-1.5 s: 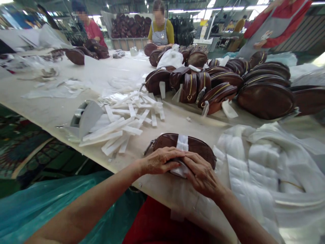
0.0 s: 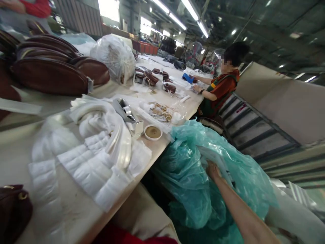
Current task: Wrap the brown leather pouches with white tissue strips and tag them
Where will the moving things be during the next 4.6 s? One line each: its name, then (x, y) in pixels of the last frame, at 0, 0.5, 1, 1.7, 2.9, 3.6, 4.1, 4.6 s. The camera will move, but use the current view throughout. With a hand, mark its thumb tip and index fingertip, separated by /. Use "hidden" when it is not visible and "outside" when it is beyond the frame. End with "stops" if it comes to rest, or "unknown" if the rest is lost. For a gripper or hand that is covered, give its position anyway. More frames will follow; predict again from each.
long white tissue strip: hidden hidden hidden (88, 189) (54, 238) stops

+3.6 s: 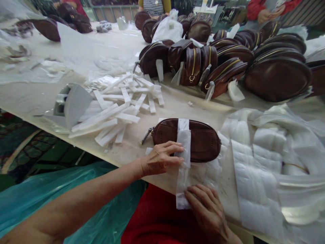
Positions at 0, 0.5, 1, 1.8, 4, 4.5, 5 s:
white tissue wrap: (184, 152) (184, 151) (184, 149) (184, 143) (192, 141) (196, 140) (195, 140)
left hand: (176, 159)/(182, 162) (185, 163)/(180, 162) (185, 161)/(186, 157) (180, 162)/(186, 158) (185, 154)/(199, 147) (190, 156)/(202, 148) (189, 155)/(201, 148)
right hand: (195, 198)/(185, 194) (190, 199)/(179, 195) (191, 204)/(179, 197) (199, 164)/(191, 166) outside outside outside

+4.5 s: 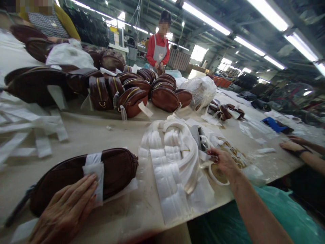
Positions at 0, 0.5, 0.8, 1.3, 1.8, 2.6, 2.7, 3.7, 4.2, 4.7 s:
brown leather pouch: (85, 180) (86, 180) (86, 180) (86, 181) (86, 181) (88, 178) (94, 178) stops
right hand: (208, 148)/(209, 150) (208, 146)/(209, 146) (213, 149)/(214, 148) (210, 152)/(211, 149) (218, 152)/(218, 149) (207, 178)/(204, 173) (188, 170)/(185, 167) (89, 159)/(91, 158) (88, 169)/(95, 171) (90, 171)/(94, 160)

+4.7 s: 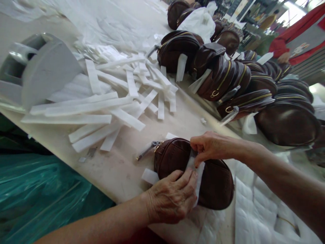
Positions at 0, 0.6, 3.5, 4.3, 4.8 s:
brown leather pouch: (194, 174) (199, 175) (226, 202) (209, 205) (191, 183)
white tissue wrap: (196, 173) (194, 169) (197, 175) (192, 179) (192, 179)
brown hang tag with string: hidden hidden hidden outside (170, 207)
left hand: (192, 201)/(196, 190) (195, 200)/(198, 187) (216, 219)/(234, 224) outside (148, 166)/(153, 162)
right hand: (194, 164)/(197, 154) (196, 156)/(199, 154) unknown

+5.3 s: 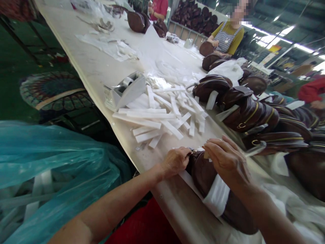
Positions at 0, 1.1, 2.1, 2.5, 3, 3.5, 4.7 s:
brown hang tag with string: (206, 153) (196, 146) (195, 147) (197, 147) (196, 147) (194, 148) (192, 149)
left hand: (187, 157)/(191, 156) (186, 154)/(189, 154) (185, 155)/(189, 154) (184, 156)/(189, 154) (186, 158)/(189, 153) (185, 156)/(188, 156) (181, 148)/(183, 148)
right hand: (208, 148)/(202, 149) (194, 146)/(194, 151) (192, 148)/(191, 153) (192, 146)/(192, 151) (190, 148)/(189, 152) (190, 148)/(190, 153) (188, 150)/(185, 152)

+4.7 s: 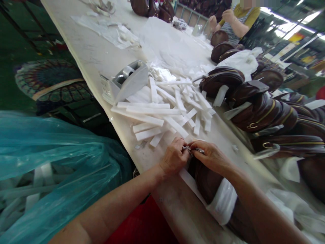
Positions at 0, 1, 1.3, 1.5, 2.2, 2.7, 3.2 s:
left hand: (184, 149)/(187, 149) (193, 151)/(195, 152) (193, 151)/(192, 151) (193, 150)/(191, 149) (194, 147)/(189, 148) (196, 150)/(197, 144) (202, 158)/(200, 144)
right hand: (193, 151)/(188, 153) (198, 145)/(193, 143) (199, 148)/(191, 143) (198, 148)/(192, 151) (202, 142)/(195, 142) (207, 148)/(205, 151) (198, 149)/(195, 145)

